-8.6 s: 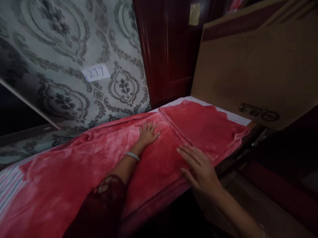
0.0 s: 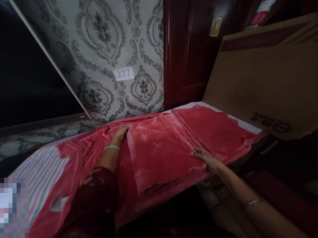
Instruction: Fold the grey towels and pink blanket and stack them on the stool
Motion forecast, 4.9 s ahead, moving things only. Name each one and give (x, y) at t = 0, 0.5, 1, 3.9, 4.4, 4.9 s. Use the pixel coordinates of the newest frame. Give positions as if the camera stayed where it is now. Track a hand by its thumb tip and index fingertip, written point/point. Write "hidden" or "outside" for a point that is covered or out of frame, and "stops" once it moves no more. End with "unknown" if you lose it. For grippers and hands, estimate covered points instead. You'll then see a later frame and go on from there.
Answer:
right hand: (188, 154)/(186, 150) (190, 156)/(190, 152) (190, 156)/(189, 151) (180, 154)/(179, 142) (186, 158)/(177, 147) (188, 162)/(180, 146)

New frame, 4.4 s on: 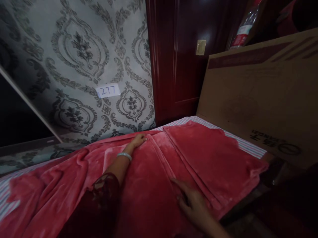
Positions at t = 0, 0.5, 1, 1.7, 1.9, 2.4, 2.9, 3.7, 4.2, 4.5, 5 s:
pink fleece blanket: (169, 172) (167, 174) (174, 173) (169, 177) (169, 177) (172, 169) (174, 167) (169, 164) (172, 166) (172, 169) (172, 171)
left hand: (147, 139)/(144, 140) (147, 136)/(147, 139) (150, 135)/(150, 137) (158, 143)/(153, 136) (157, 144)/(153, 137) (164, 127)/(165, 123) (162, 130)/(164, 128) (180, 137)/(175, 129) unknown
right hand: (180, 199)/(169, 180) (182, 207)/(171, 180) (186, 202)/(178, 179) (162, 209)/(159, 181) unknown

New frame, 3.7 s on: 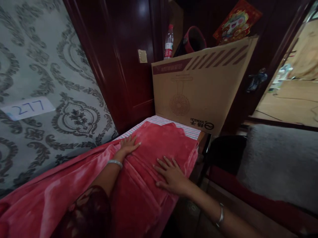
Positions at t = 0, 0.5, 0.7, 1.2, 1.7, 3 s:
pink fleece blanket: (134, 173) (139, 173) (139, 177) (139, 179) (135, 181) (130, 190)
right hand: (155, 180)/(153, 164) (166, 155)/(166, 145) (167, 155)/(166, 145) (164, 156)/(164, 149) (150, 201)/(141, 183) (131, 225)/(125, 200)

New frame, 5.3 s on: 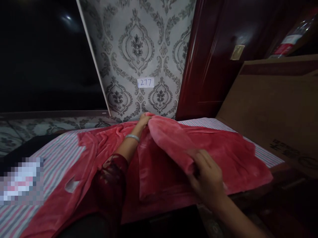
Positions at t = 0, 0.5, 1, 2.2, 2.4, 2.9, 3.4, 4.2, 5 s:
pink fleece blanket: (171, 152) (174, 157) (173, 157) (205, 142) (183, 149) (154, 153) (153, 158) stops
left hand: (153, 119)/(152, 116) (145, 128)/(142, 125) (144, 127)/(143, 127) (129, 117)/(129, 112) (119, 108)/(116, 107) (106, 183)/(113, 176) (116, 173)/(109, 178) (117, 179)/(110, 183) (109, 180)/(105, 170)
right hand: (188, 169)/(177, 159) (165, 186)/(152, 177) (154, 192)/(144, 176) (284, 104)/(303, 69) (229, 104)/(230, 86) (202, 159)/(198, 152) (192, 158)/(190, 157) (191, 159)/(193, 160) (189, 159)/(189, 156)

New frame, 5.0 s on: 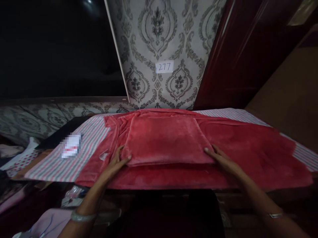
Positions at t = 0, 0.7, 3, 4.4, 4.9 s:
left hand: (129, 155)/(125, 146) (128, 157)/(130, 148) (138, 131)/(138, 132) (134, 146)/(132, 149) (139, 121)/(136, 123)
right hand: (204, 147)/(203, 144) (197, 156)/(196, 141) (200, 135)/(197, 136) (204, 148)/(206, 143) unknown

